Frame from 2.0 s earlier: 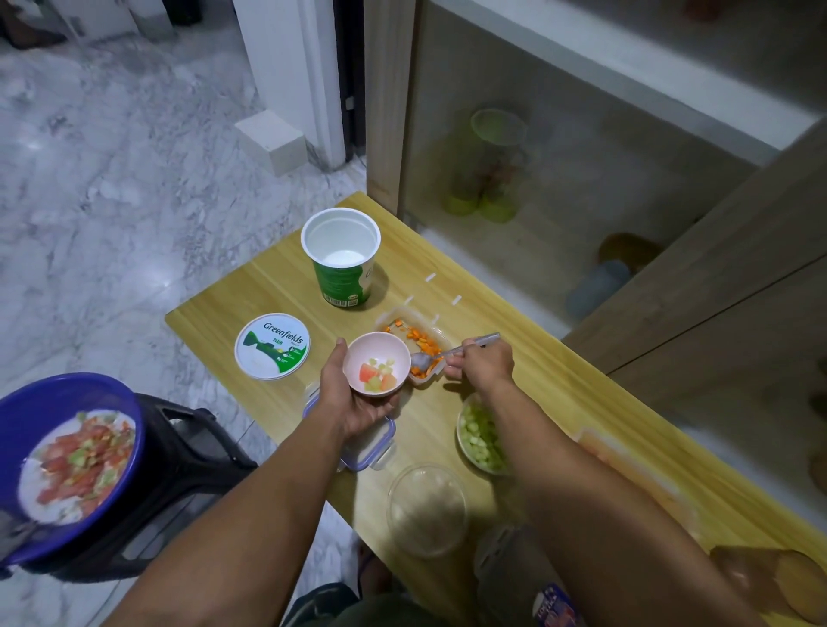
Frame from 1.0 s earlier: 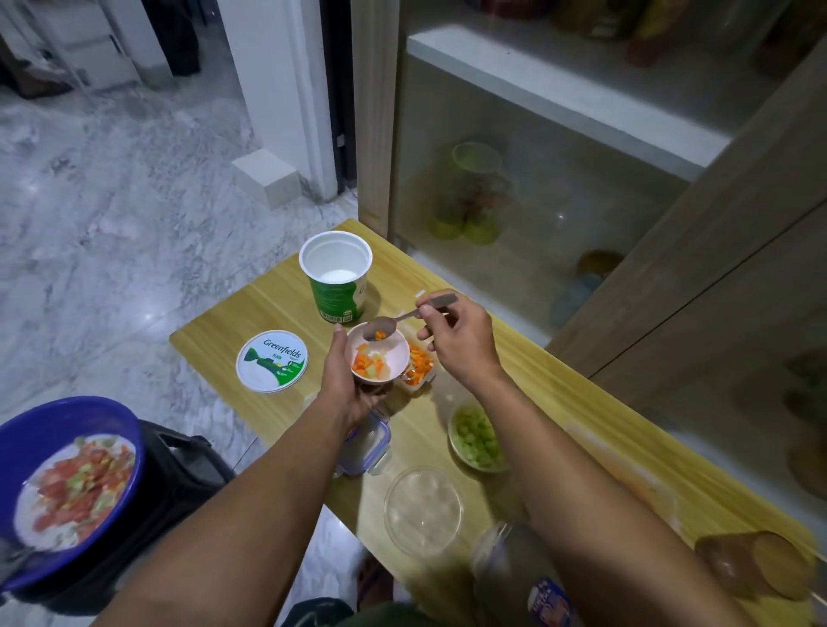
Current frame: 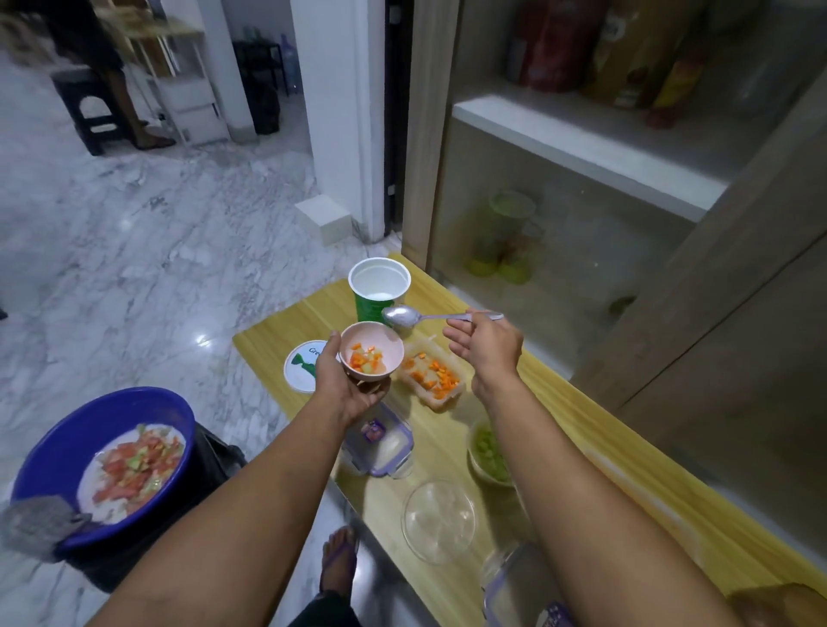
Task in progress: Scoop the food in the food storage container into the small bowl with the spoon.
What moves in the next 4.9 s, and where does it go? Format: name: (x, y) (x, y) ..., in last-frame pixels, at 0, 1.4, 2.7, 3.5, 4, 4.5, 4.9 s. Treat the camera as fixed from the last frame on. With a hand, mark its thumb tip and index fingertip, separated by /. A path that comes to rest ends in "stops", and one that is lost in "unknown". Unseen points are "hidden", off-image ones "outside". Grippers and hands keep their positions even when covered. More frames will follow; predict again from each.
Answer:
small pink bowl: (371, 350) (324, 298) stops
metal spoon: (437, 317) (396, 283) (385, 288) (361, 260) (392, 259) (391, 289) (392, 274)
left hand: (342, 330)/(375, 348) (299, 278)/(330, 296) stops
right hand: (475, 315)/(468, 311) (437, 274)/(434, 277) (402, 272)/(398, 275) (402, 244)/(391, 242) (429, 239)/(421, 241) (422, 273)/(414, 276) (434, 271)/(433, 270)

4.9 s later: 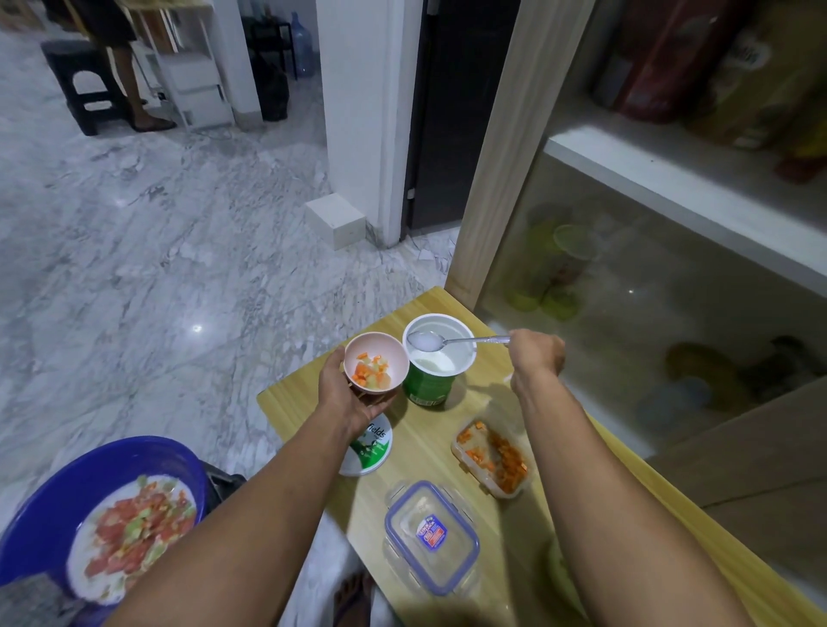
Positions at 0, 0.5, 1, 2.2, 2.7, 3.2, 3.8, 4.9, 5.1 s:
small pink bowl: (376, 362) (375, 363) (377, 364) (383, 365) (379, 364) (377, 358) (381, 357) (324, 409) (309, 409)
metal spoon: (460, 340) (431, 331) (451, 352) (416, 336) (468, 339) (459, 356) (441, 328) (364, 403) (346, 397)
left hand: (348, 346)/(376, 362) (349, 346)/(379, 361) (355, 353)/(382, 358) (346, 340)/(393, 360) (358, 353)/(388, 362) (354, 346)/(381, 355) (341, 334)/(384, 355) (292, 394)/(328, 409) (281, 397)/(300, 414)
right hand: (513, 341)/(512, 340) (483, 306)/(471, 304) (469, 339)/(462, 337) (464, 308)/(456, 307) (511, 323)/(497, 320) (510, 349)/(501, 350) (501, 315)/(490, 311) (356, 408)/(357, 407) (339, 404)/(339, 404)

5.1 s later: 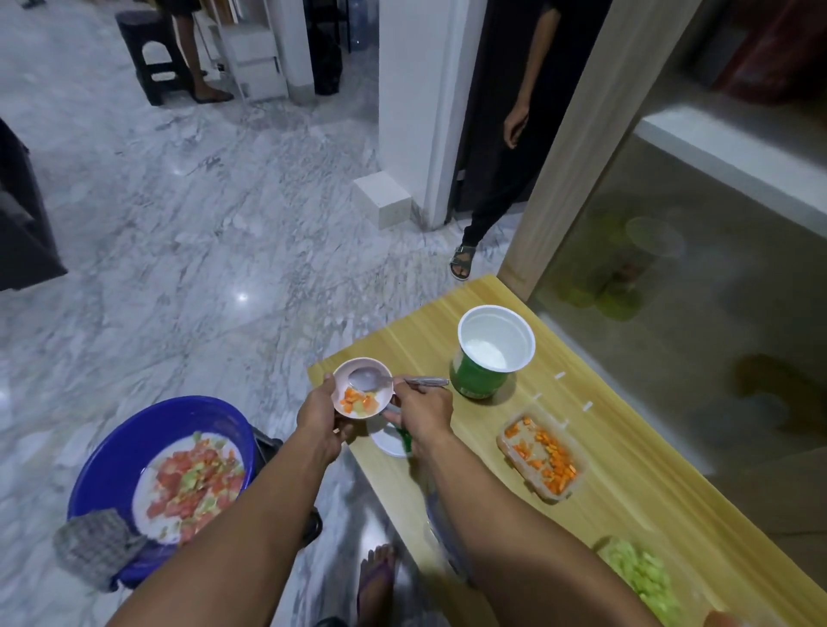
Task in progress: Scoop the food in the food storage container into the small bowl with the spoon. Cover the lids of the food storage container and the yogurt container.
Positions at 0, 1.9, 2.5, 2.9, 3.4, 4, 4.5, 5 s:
small pink bowl: (360, 388) (365, 363) stops
metal spoon: (398, 380) (394, 354) stops
Greenfields yogurt lid: (390, 433) (449, 404) (498, 334) stops
small blue-rimmed clip lid: (443, 539) (443, 539) (443, 539) (443, 539) (443, 539) (443, 539) (443, 539) (472, 523)
left hand: (334, 373)/(350, 392) (426, 396)/(417, 397) (468, 328)/(470, 317) (464, 322)/(467, 308) (477, 328)/(478, 298) (494, 335)/(482, 301) (487, 370)/(469, 332) (452, 467)/(435, 450)
right hand: (390, 386)/(390, 386) (497, 400)/(486, 387) (546, 334)/(530, 331) (535, 331)/(530, 319) (518, 343)/(515, 307) (525, 347)/(522, 307) (554, 375)/(553, 361) (524, 522)/(525, 510)

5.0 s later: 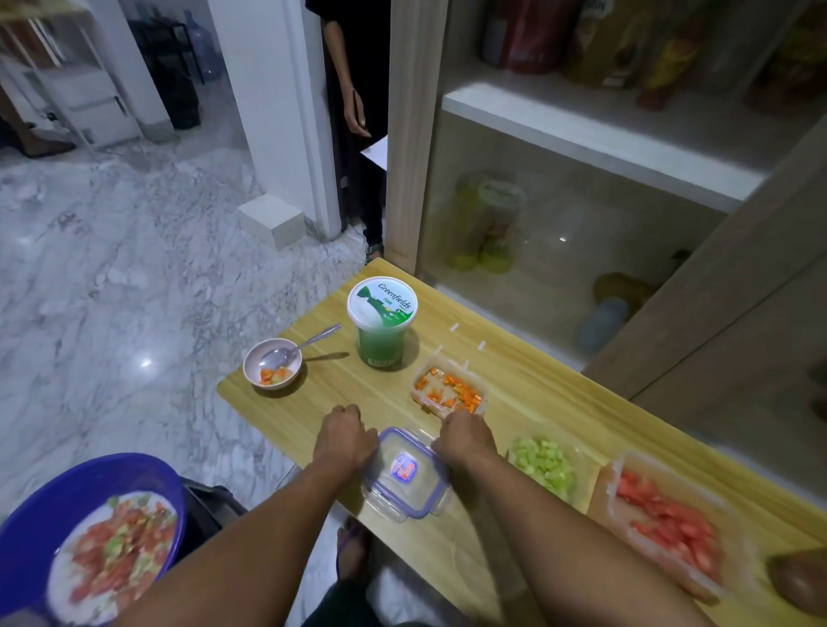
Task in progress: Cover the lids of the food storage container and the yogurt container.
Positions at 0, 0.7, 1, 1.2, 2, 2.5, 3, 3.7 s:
small blue-rimmed clip lid: (406, 472) (418, 424) (447, 392) (450, 387) (448, 393) stops
left hand: (371, 426)/(356, 419) (383, 410)/(378, 411) (417, 383)/(413, 381) (423, 379)/(418, 378) (424, 412)/(452, 350) (426, 409)/(455, 356) (441, 390)/(416, 375) (443, 389)/(420, 366)
right hand: (441, 449)/(442, 441) (458, 419)/(456, 416) (486, 397)/(483, 394) (488, 392)/(483, 391) (446, 430)/(472, 376) (444, 425)/(470, 373) (471, 404)/(483, 397) (470, 408)/(489, 404)

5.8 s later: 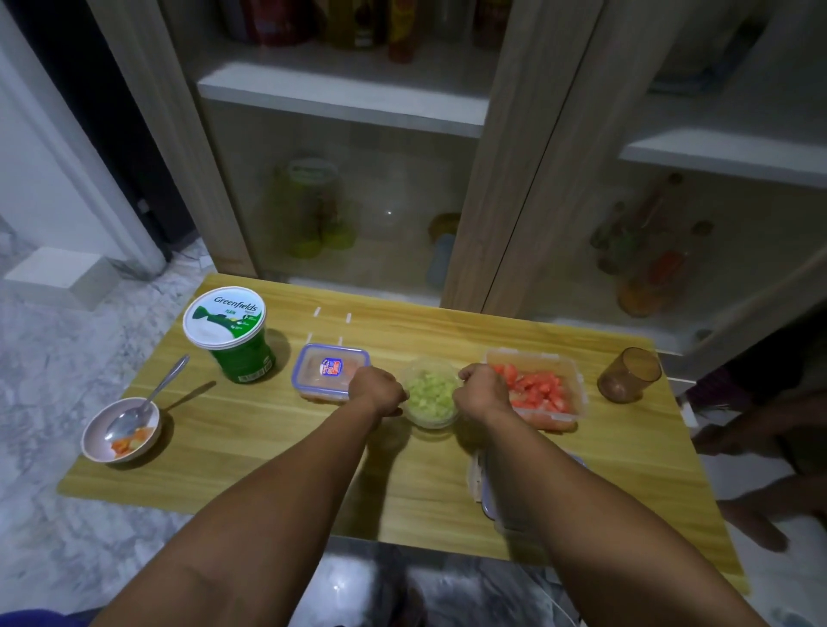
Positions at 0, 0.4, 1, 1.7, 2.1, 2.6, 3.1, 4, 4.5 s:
large blue-rimmed clip lid: (504, 494) (504, 494) (504, 494) (504, 494) (504, 494) (504, 494) (504, 494) (583, 515) (669, 528)
left hand: (408, 397)/(404, 394) (403, 394)/(391, 376) (415, 403)/(410, 354) (418, 423)/(411, 355) (424, 418)/(404, 359) (419, 419)/(396, 385) (419, 425)/(401, 382) (499, 504)/(478, 510) (517, 505)/(514, 522)
right hand: (464, 393)/(460, 378) (457, 393)/(460, 377) (446, 420)/(453, 363) (444, 423)/(442, 352) (444, 412)/(462, 370) (450, 432)/(463, 395) (460, 443)/(463, 391) (572, 480)/(588, 473) (612, 488)/(607, 476)

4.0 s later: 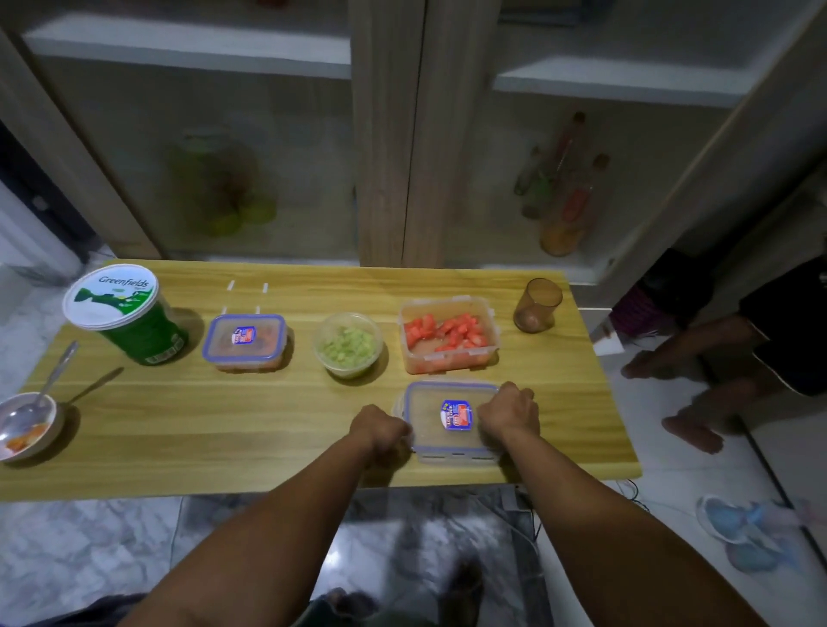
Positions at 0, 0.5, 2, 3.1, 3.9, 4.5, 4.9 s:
large blue-rimmed clip lid: (454, 419) (521, 415) (500, 295) (499, 295) (505, 285) (496, 293) (491, 294)
left hand: (415, 436)/(397, 446) (431, 434)/(428, 450) (407, 334)/(400, 334) (416, 324)/(405, 337) (427, 321)/(409, 314) (424, 322)/(406, 332) (418, 326)/(400, 327)
right hand: (483, 405)/(500, 397) (519, 406)/(513, 396) (505, 325)/(502, 322) (499, 318)/(504, 318) (500, 315)/(499, 315) (502, 316)/(500, 310) (497, 318)/(493, 320)

